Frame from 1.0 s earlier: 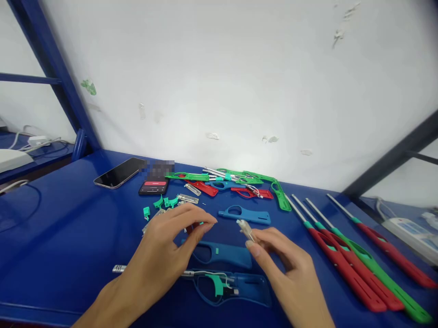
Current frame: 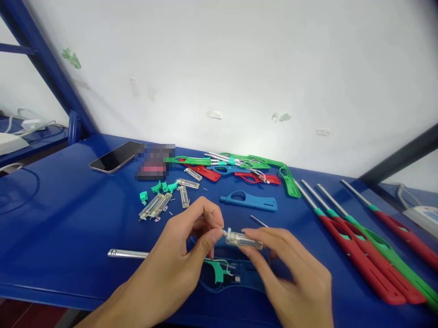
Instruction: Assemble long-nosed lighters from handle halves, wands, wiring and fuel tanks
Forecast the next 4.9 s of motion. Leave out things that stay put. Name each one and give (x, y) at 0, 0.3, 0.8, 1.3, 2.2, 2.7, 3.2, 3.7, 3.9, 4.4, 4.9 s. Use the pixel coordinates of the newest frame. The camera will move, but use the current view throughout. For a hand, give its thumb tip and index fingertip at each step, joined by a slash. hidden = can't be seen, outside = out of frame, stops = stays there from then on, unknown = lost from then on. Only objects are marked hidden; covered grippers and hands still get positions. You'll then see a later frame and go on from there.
clear fuel tank: (244, 241) (244, 240) (237, 247) (233, 256) (234, 258) (235, 253) (236, 250) (276, 255) (266, 268) stops
blue lighter body with metal wand: (217, 273) (217, 273) (217, 273) (217, 273) (217, 273) (217, 273) (217, 273) (217, 273) (236, 277) (230, 272) (229, 273)
left hand: (220, 221)/(217, 236) (223, 224)/(216, 237) (231, 240)/(217, 240) (232, 260)/(208, 248) (235, 261)/(199, 247) (232, 251)/(200, 241) (233, 243)/(209, 245) (229, 249)/(234, 260) (238, 264)/(238, 282) (233, 247)/(235, 261) (229, 249)/(245, 249)
right hand: (248, 241)/(245, 237) (250, 239)/(247, 235) (256, 245)/(242, 242) (256, 253)/(240, 243) (245, 248)/(249, 259) (257, 246)/(239, 240) (254, 244)/(239, 237) (271, 263)/(268, 256) (266, 274)/(261, 268) (265, 273)/(256, 267) (268, 272)/(256, 260)

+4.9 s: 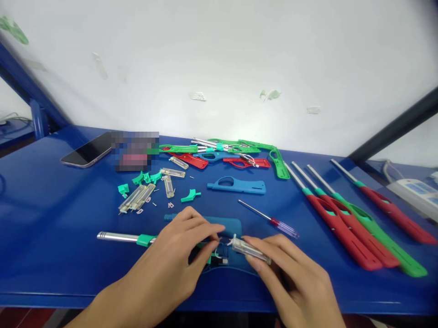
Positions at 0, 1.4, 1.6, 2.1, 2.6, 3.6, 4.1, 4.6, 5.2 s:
clear fuel tank: (250, 251) (239, 250) (240, 250) (242, 250) (241, 252) (241, 251) (244, 251) (242, 251) (246, 252)
left hand: (213, 236)/(229, 234) (216, 238)/(227, 249) (218, 239)/(227, 250) (220, 239)/(225, 246) (219, 241)/(224, 253) (224, 241)/(229, 254) (221, 240)/(225, 252) (221, 240)/(226, 252) (195, 235)/(198, 234)

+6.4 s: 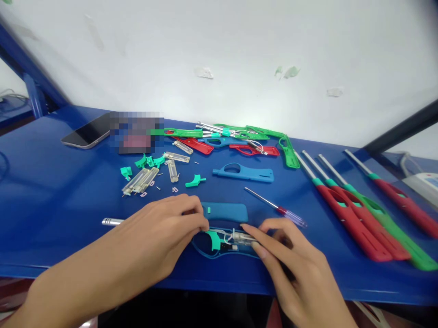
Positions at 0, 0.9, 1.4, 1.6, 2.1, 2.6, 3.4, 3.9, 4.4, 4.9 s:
blue handle cover half: (219, 211) (219, 211) (219, 211) (219, 211) (217, 210) (223, 214) (214, 198) (229, 218) (245, 241) (239, 248)
blue lighter body with metal wand: (214, 241) (221, 252) (222, 252) (218, 246) (213, 245) stops
left hand: (189, 228)/(205, 239) (212, 255)/(231, 251) (213, 257)/(226, 256) (204, 239)/(223, 234) (196, 219)/(199, 207) (199, 220)/(209, 194) (201, 191)/(194, 207) unknown
right hand: (260, 245)/(241, 229) (250, 251)/(246, 244) (250, 252)/(245, 245) (252, 253)/(249, 242) (257, 247)/(253, 233) (258, 246)/(251, 234) (262, 244)/(254, 229) (292, 236)/(279, 211) (262, 245)/(264, 231) (255, 255)/(258, 237)

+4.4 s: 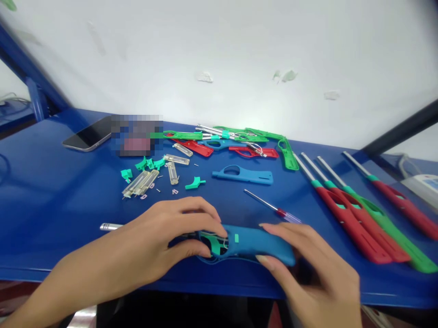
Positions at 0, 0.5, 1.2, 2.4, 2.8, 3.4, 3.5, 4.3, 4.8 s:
blue handle cover half: (245, 242) (240, 250) (237, 249) (234, 247) (234, 247) (233, 246) (234, 246) (242, 234) (233, 231)
blue lighter body with metal wand: (214, 248) (213, 249) (213, 249) (212, 248) (212, 247) (212, 247) (213, 247) (220, 236) (212, 233)
left hand: (208, 242)/(225, 245) (205, 253)/(232, 238) (198, 253)/(227, 239) (194, 251)/(222, 243) (195, 248)/(220, 245) unknown
right hand: (263, 247)/(264, 232) (255, 257)/(258, 238) (250, 259)/(253, 238) (250, 255)/(250, 233) (252, 255)/(251, 234) (252, 257)/(247, 233) (251, 257)/(247, 234) (261, 243)/(256, 222) (262, 245)/(259, 225)

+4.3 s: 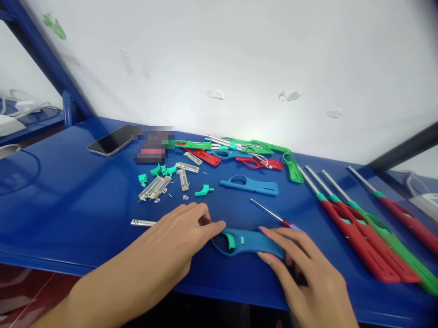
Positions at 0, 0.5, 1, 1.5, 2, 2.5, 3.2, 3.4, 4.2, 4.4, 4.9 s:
blue handle cover half: (248, 241) (240, 238) (244, 241) (255, 253) (252, 253) (253, 253) (258, 255) (257, 253) (244, 246) stops
blue lighter body with metal wand: (227, 242) (220, 238) (225, 240) (242, 256) (234, 249) (230, 243) (236, 247) (236, 245) (216, 246) stops
left hand: (176, 241)/(228, 226) (199, 233)/(216, 230) (202, 238)/(235, 231) (229, 240)/(235, 252) (226, 237)/(244, 225) (203, 234)/(221, 237) (210, 233)/(235, 240) (214, 229)/(233, 233) (182, 211)/(197, 208) (179, 198)/(188, 197) (183, 193)/(184, 199)
right hand: (268, 250)/(262, 230) (268, 253)/(265, 233) (268, 258)/(266, 248) (261, 267)/(259, 249) (269, 263)/(260, 247) (269, 263)/(261, 246) (271, 265)/(262, 245) (270, 265)/(261, 246) (278, 253)/(271, 238) (285, 248)/(278, 235) (292, 238)/(284, 224)

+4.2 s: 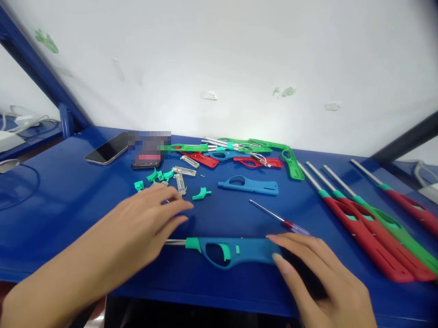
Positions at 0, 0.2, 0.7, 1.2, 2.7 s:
blue handle cover half: (245, 251) (245, 250) (245, 250) (244, 252) (263, 248)
blue lighter body with metal wand: (216, 251) (216, 252) (216, 252) (217, 253) (247, 230)
left hand: (178, 218)/(195, 213) (176, 204)/(185, 202) (180, 198)/(182, 204) (176, 197)/(175, 202) (147, 211)/(150, 221)
right hand: (279, 257)/(272, 242) (287, 252)/(280, 238) (295, 240)/(286, 225) (275, 264)/(254, 244) (257, 257)/(248, 239)

